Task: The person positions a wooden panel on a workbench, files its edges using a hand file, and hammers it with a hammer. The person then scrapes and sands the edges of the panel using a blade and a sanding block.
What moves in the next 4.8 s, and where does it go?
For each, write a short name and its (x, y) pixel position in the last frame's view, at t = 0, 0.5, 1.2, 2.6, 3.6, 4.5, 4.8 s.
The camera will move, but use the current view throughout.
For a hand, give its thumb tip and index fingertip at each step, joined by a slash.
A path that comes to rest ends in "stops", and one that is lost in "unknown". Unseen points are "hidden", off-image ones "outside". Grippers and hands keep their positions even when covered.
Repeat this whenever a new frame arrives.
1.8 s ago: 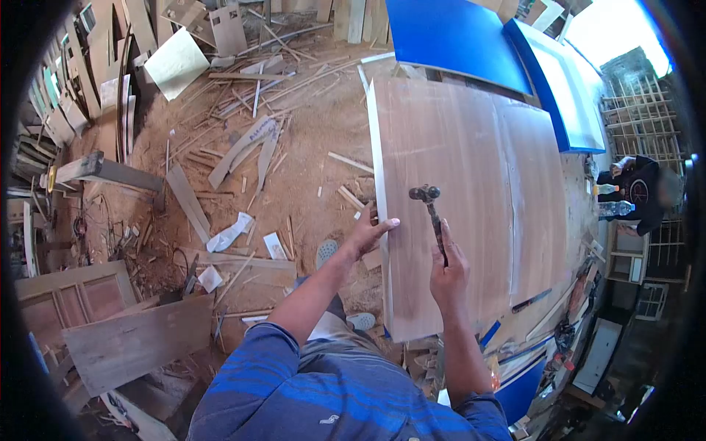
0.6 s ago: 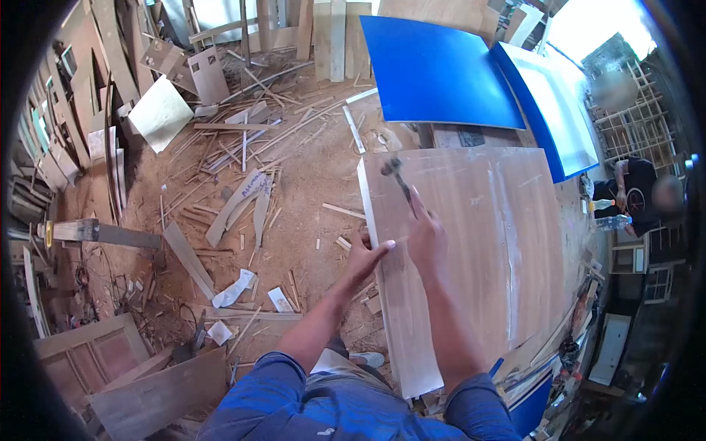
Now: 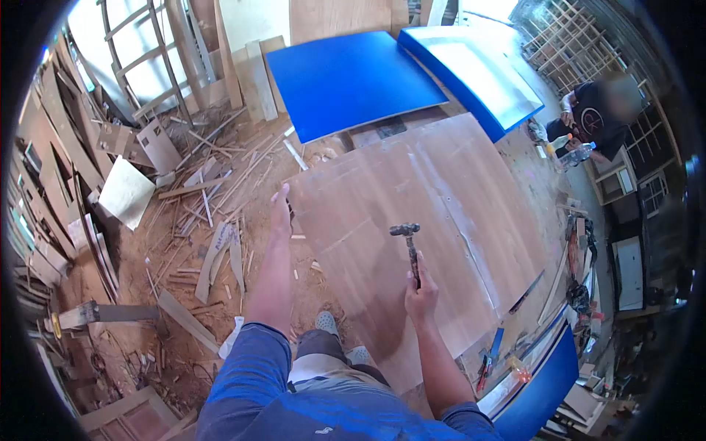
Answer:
hammer: (411, 249) (411, 239) (375, 162) (486, 357) (506, 337) hidden hidden
flat hand file: (527, 291) (527, 291) (527, 291) (527, 291) (532, 319) (286, 167) (272, 168)
left hand: (287, 187)/(293, 189) (280, 183)/(290, 185) (290, 183)/(298, 178) (287, 172)/(286, 174) (333, 208)/(330, 198) (254, 159)/(249, 164) (257, 160)/(248, 164)
right hand: (411, 274)/(423, 253) (408, 257)/(421, 237) (373, 183)/(380, 162) (477, 364)/(479, 366) (526, 332)/(527, 329) (333, 154)/(357, 149) (309, 160)/(334, 153)

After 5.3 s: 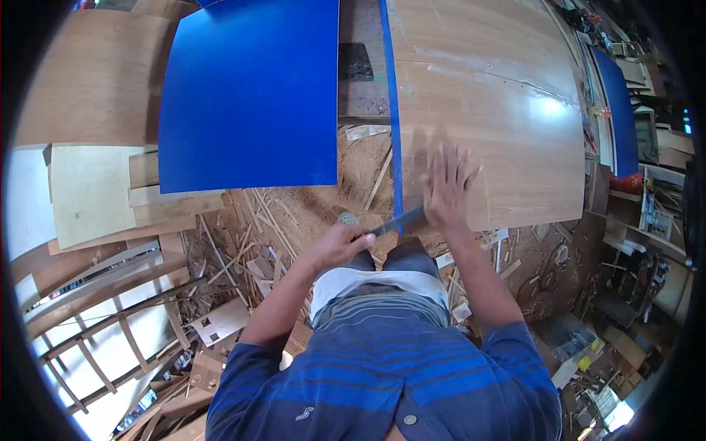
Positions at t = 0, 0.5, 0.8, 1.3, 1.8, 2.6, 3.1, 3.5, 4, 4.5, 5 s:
flat hand file: (388, 226) (377, 240) (394, 229) (382, 237) (388, 217) (334, 170) (333, 165) (370, 169) (403, 173) (500, 177) (523, 176)
left hand: (374, 238)/(370, 244) (365, 251)/(360, 253) (381, 242)/(376, 246) (375, 248)/(368, 252) (378, 230)/(375, 236) (339, 193)/(348, 203) (341, 198)/(348, 209) (370, 213)/(373, 222) (425, 232)/(422, 237) (537, 228)/(526, 229) (556, 221)/(547, 220)
right hand: (425, 176)/(440, 147) (404, 207)/(419, 178) (427, 189)/(447, 161) (411, 209)/(425, 180) (416, 193)/(430, 163) (432, 144)/(457, 119) (389, 252)/(409, 214) (507, 240)/(528, 236) (554, 216)/(567, 213) (591, 206)/(599, 197) (590, 208)/(587, 208)

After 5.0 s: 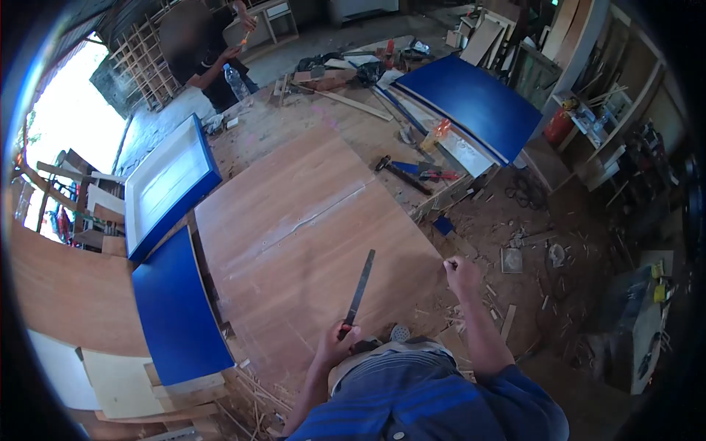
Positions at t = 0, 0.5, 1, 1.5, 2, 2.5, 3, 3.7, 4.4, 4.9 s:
large wooden panel with blue sides: (309, 243) (309, 243) (309, 243) (299, 239) (296, 241) (296, 246) (295, 249) (296, 253) stops
flat hand file: (360, 291) (446, 202) (402, 164) (396, 164) stops
left hand: (357, 329)/(356, 331) (418, 279)/(408, 270) (384, 318)/(369, 333) (385, 317)/(379, 313) (415, 293)/(411, 289) (436, 279)/(428, 277) (446, 280)/(441, 274) (443, 275)/(437, 275) (441, 271)/(436, 280) (447, 269)/(449, 275)
right hand: (444, 261)/(448, 259) (443, 204)/(436, 214) (422, 166)/(418, 154) (435, 199)/(427, 186) (417, 231)/(410, 220) (375, 178)/(372, 175) (360, 161)/(361, 164) (352, 148)/(351, 149) (374, 246)/(342, 235) (370, 189)/(351, 183)

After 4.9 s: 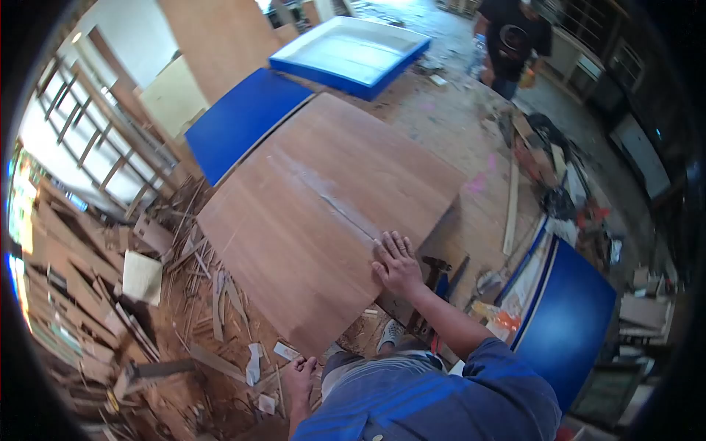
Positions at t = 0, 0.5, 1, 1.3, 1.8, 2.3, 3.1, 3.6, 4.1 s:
orange-capped bottle of yellow liquid: (528, 75) (528, 75) (528, 75) (528, 75) (528, 75) (528, 75) (490, 100) (511, 246) (432, 294)
left hand: (312, 359)/(311, 361) (389, 307)/(376, 272) (413, 264)/(413, 231) (412, 265)/(413, 231) (411, 264)/(412, 230) (410, 265)/(413, 230) (408, 265)/(409, 231) (419, 287)/(415, 263) (372, 304)/(362, 287)
right hand: (377, 264)/(379, 240) (430, 255)/(433, 240) (456, 241)/(462, 232) (443, 254)/(453, 240) (445, 240)/(455, 230) (464, 142)/(483, 139) (460, 139)/(465, 140) (423, 286)/(418, 279) (452, 325)/(459, 321)

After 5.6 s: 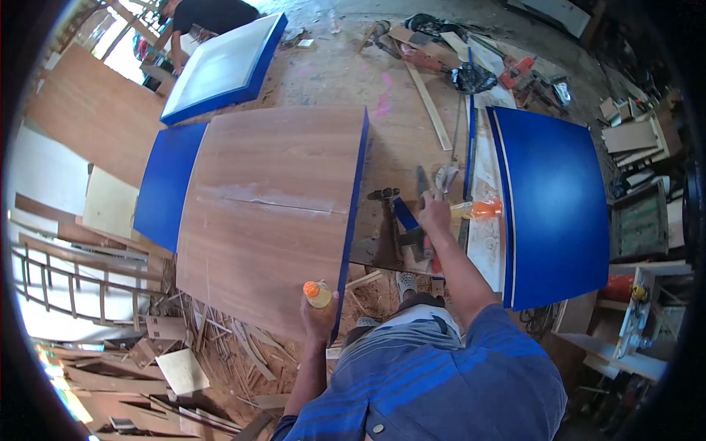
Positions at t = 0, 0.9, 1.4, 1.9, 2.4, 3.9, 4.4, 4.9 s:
orange-capped bottle of yellow liquid: (318, 293) (292, 293) (199, 392) (165, 406) (127, 365) outside outside (551, 318)
narrow blue laminate scrap with dark back: (405, 215) (390, 214) (257, 331) (209, 363) (181, 339) (371, 414) (466, 378) (510, 302)
left hand: (333, 294)/(322, 284) (334, 295)/(327, 280) (255, 386)/(246, 364) (211, 404)/(202, 381) (172, 374)/(172, 357) outside/(341, 426) (423, 420)/(442, 401) (510, 330)/(518, 305)
right hand: (421, 205)/(424, 197) (398, 222)/(396, 215) (251, 350)/(253, 339) (199, 372)/(202, 370) (172, 343)/(174, 341) outside/(384, 433) (468, 397)/(464, 394) (514, 321)/(518, 312)

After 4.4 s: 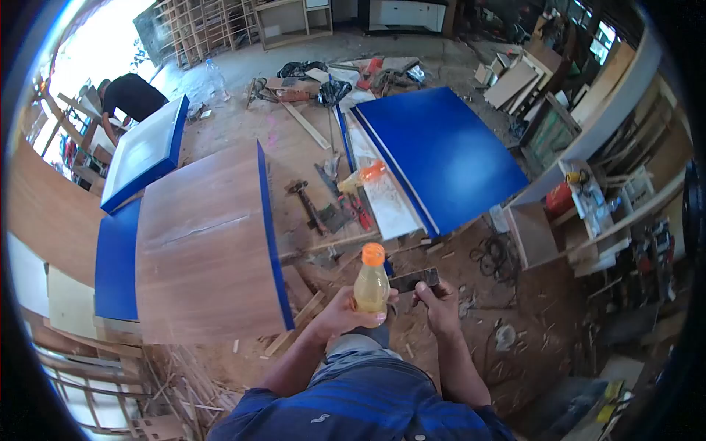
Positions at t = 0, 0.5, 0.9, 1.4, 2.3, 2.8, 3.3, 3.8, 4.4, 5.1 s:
orange-capped bottle of yellow liquid: (372, 282) (399, 186) (317, 175) (258, 155) (256, 158) (261, 165) (269, 273) hidden (144, 436) (79, 376)
narrow blue laminate scrap with dark back: (414, 281) (421, 216) (391, 166) (352, 159) (352, 159) (352, 159) (352, 159) (352, 159) hidden hidden
dark square sanding pad: hidden hidden (306, 101) (306, 101) (284, 82) (304, 115) (345, 212) (292, 306) (198, 369) (127, 339)
left hand: (384, 319)/(391, 292) (409, 206)/(408, 191) (338, 180)/(326, 174) (267, 152)/(256, 145) (264, 153)/(254, 149) (280, 175)/(263, 171) (272, 285)/(240, 277) unknown
right hand: (421, 285)/(416, 287) (422, 213)/(424, 208) (392, 156)/(393, 157) (304, 96)/(307, 95) (284, 85)/(286, 80) (307, 115)/(305, 113) (350, 216)/(344, 208) (297, 310)/(291, 299) (197, 372)/(198, 366) (127, 341)/(129, 339)

